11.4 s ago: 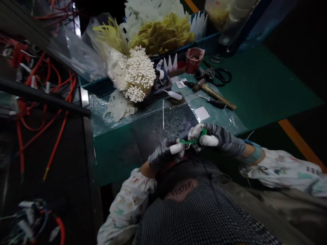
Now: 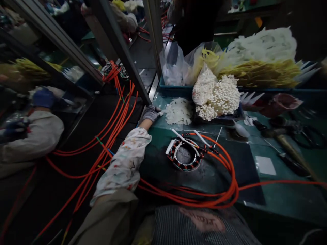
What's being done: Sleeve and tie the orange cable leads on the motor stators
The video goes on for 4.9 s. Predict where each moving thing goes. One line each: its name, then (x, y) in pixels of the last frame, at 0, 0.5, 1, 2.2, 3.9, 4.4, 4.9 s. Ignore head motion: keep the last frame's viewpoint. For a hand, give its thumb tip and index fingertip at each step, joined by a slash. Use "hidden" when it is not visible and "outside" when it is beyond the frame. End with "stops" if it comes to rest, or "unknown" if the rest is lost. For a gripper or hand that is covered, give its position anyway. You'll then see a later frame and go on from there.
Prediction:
motor stator with orange leads: (184, 154) (187, 157) (186, 157) (187, 171) (215, 169) (187, 155) (188, 155)
small curved green circuit board: hidden (223, 146) hidden hidden hidden (193, 167) (193, 159)
left hand: (164, 112)/(160, 113) (173, 149)/(178, 139) (189, 168)/(194, 163) (187, 179)/(182, 152) (207, 173)/(202, 151) (190, 168)/(183, 139) (194, 168)/(190, 161)

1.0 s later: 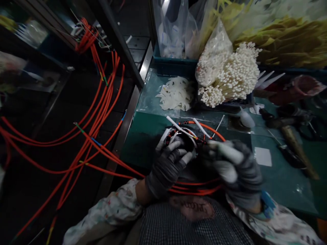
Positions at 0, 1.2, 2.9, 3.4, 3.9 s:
motor stator with orange leads: (181, 144) (181, 159) (209, 158) (182, 143) (182, 143)
small curved green circuit board: hidden hidden hidden (188, 159) (189, 151)
left hand: (184, 159)/(190, 155) (181, 172)/(177, 143) (203, 167)/(201, 144) (185, 160)/(180, 128) (189, 161)/(186, 153)
right hand: (201, 157)/(196, 146) (192, 178)/(182, 178) unknown

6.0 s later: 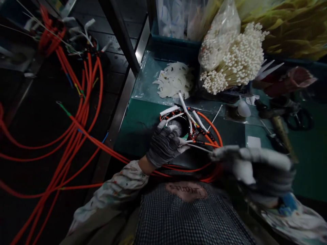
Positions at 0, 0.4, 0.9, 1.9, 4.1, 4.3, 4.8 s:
thin white tying cord: (199, 148) (188, 148) (189, 146) (198, 109) hidden (195, 149) (183, 160)
left hand: (187, 144)/(182, 140) (184, 145)/(184, 143) (185, 144)/(182, 143) (185, 144)/(182, 143) (180, 148)/(177, 145) (181, 148)/(177, 144) (179, 149)/(178, 145)
right hand: (241, 152)/(214, 157) (189, 138)/(185, 132) (186, 135)/(182, 134) (184, 121)/(177, 126) unknown

